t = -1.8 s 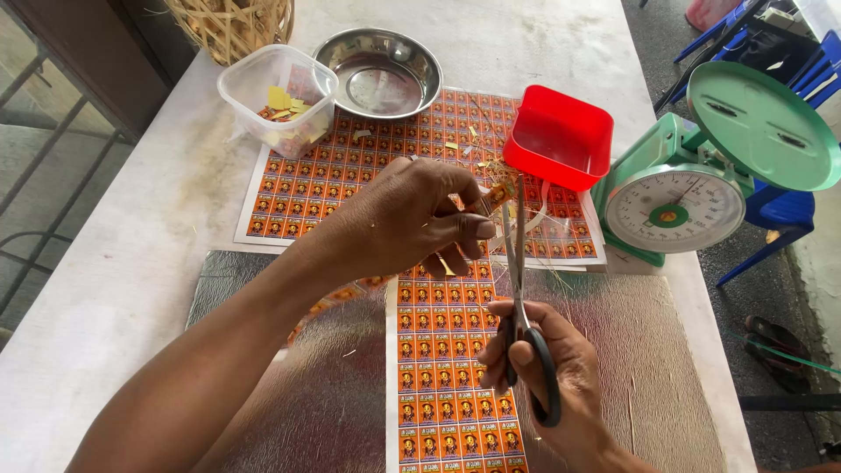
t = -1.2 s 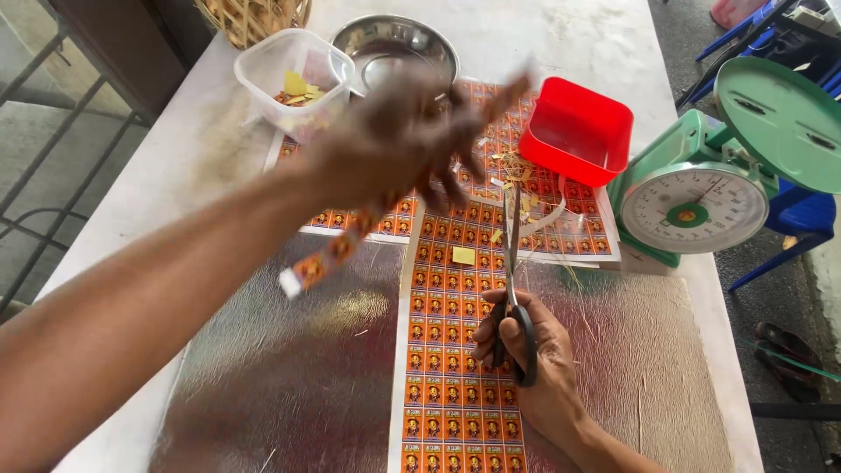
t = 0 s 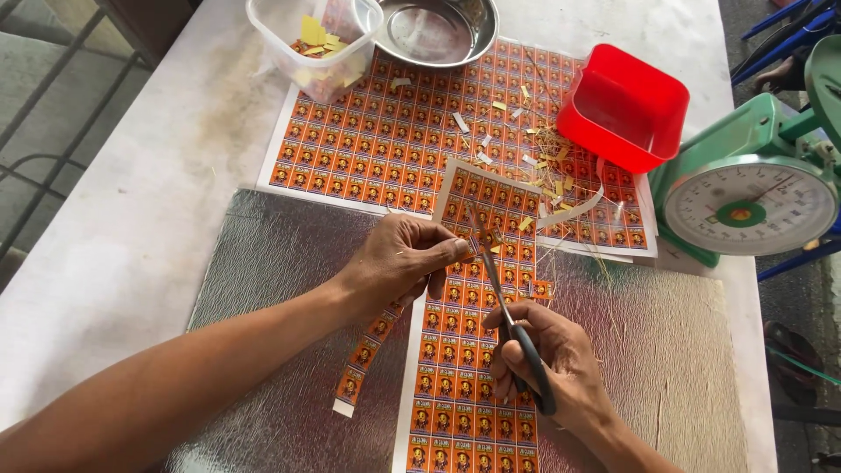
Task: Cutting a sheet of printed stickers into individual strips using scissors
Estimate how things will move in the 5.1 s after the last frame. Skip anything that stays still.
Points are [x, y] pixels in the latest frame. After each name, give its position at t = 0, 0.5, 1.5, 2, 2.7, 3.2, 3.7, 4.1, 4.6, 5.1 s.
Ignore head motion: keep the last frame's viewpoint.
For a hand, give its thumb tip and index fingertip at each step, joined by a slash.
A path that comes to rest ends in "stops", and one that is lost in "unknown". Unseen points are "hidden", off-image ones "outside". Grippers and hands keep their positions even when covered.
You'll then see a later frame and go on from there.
left hand: [467, 246]/[467, 263] [470, 246]/[473, 263] [468, 246]/[472, 267] [467, 248]/[470, 267] [466, 247]/[468, 268] [456, 239]/[462, 240] [460, 243]/[456, 260] [462, 246]/[451, 266] stops
right hand: [505, 348]/[487, 326] [505, 343]/[481, 327] [504, 341]/[481, 326] [501, 341]/[481, 328] [495, 341]/[481, 329] [495, 341]/[485, 329] [514, 331]/[494, 322] [509, 335]/[493, 323] stops

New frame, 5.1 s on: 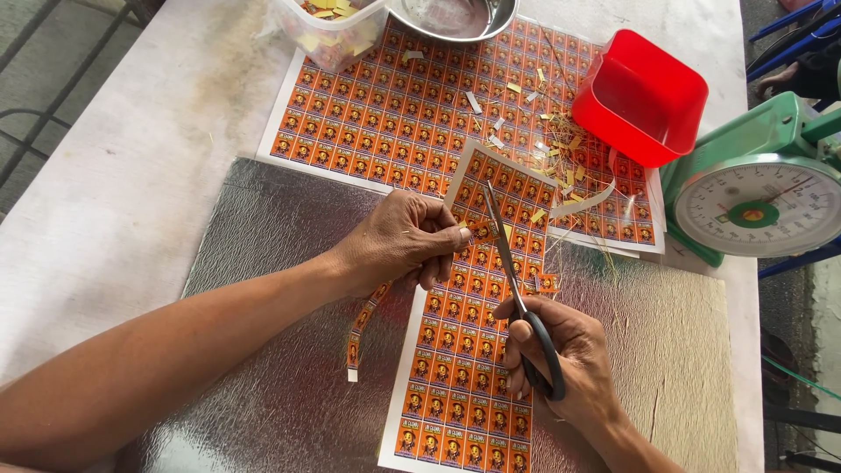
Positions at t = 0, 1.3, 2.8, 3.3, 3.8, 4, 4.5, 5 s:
black-handled scissors: [516, 296] [533, 292] [511, 301] stops
left hand: [474, 234]/[457, 253] [468, 226]/[462, 256] [469, 240]/[477, 253] stops
right hand: [514, 324]/[497, 316] [531, 325]/[505, 304] [509, 332]/[487, 320] [510, 334]/[489, 321] [508, 333]/[487, 322] [511, 335]/[488, 322] [510, 333]/[489, 322] [506, 331]/[489, 324]

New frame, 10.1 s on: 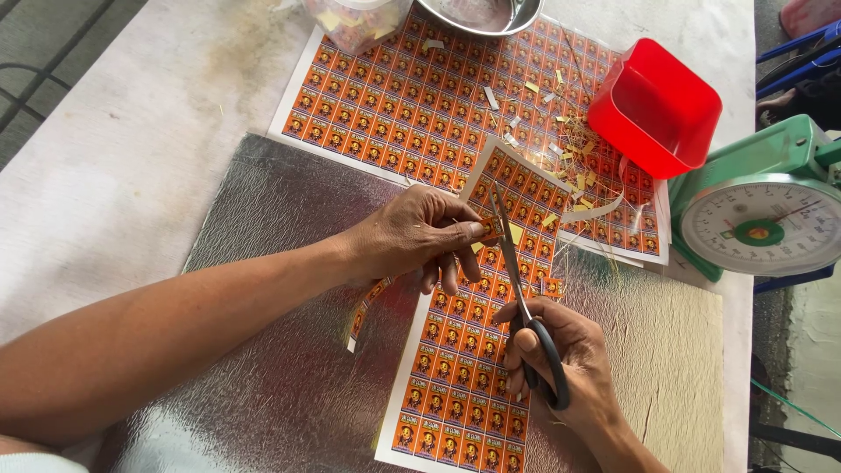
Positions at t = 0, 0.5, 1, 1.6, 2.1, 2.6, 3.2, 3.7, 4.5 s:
black-handled scissors: [520, 300] [517, 303] [513, 303] [512, 303] [511, 304] [543, 294] [518, 298] stops
narrow strip of orange stickers: [377, 288] [372, 294] [378, 301] [379, 300] [377, 300] [379, 306] [399, 289] stops
left hand: [484, 228]/[492, 247] [492, 234]/[492, 250] [489, 233]/[486, 249] [491, 234]/[486, 251] [487, 234]/[484, 252] [462, 237]/[502, 226] [488, 229]/[494, 242] [490, 241]/[487, 259] [489, 241]/[488, 260]
right hand: [518, 333]/[496, 320] [510, 333]/[494, 325] [507, 333]/[492, 324] [508, 334]/[494, 329] [504, 335]/[492, 329] [543, 337]/[508, 303] [522, 340]/[494, 311] [522, 343]/[491, 318] [523, 342]/[490, 318]

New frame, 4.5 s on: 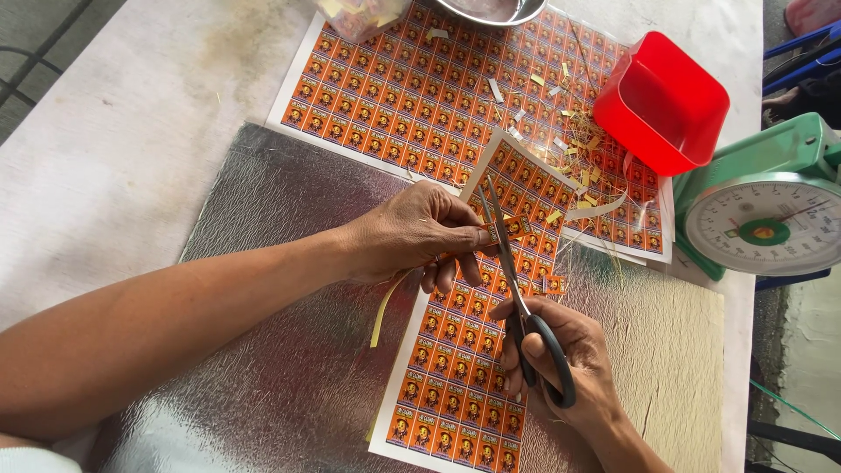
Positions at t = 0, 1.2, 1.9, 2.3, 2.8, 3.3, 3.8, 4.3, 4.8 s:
right hand: [526, 341]/[492, 315] [528, 346]/[493, 317] [523, 340]/[494, 316] [520, 340]/[494, 317] [509, 334]/[493, 319] [517, 343]/[493, 320] [514, 339]/[492, 322] [514, 336]/[495, 323] [507, 336]/[496, 326]

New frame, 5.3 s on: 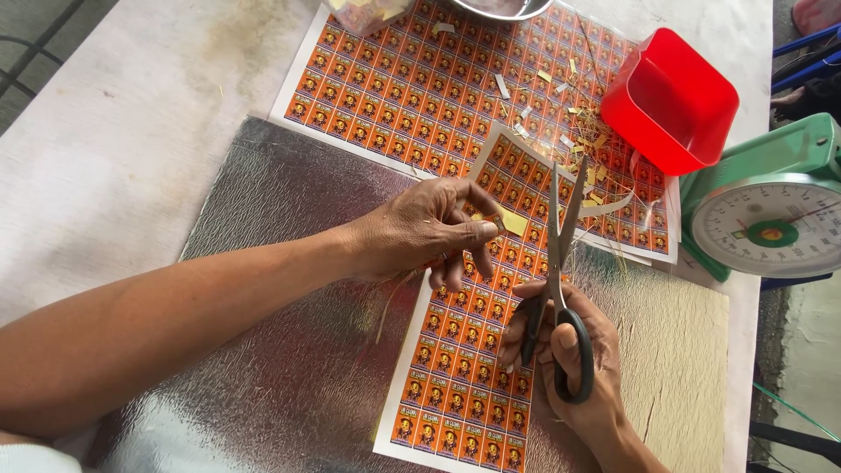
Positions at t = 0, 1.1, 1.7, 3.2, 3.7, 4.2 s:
black-handled scissors: [555, 286] [530, 292] [525, 295] stops
narrow strip of orange stickers: [398, 284] [393, 279] [429, 264] stops
left hand: [499, 230]/[498, 225] [499, 229]/[512, 258] [496, 233]/[495, 248] [494, 237]/[498, 259] stops
right hand: [562, 334]/[516, 295] [536, 329]/[505, 307] [534, 335]/[502, 313] [526, 334]/[500, 316] stops

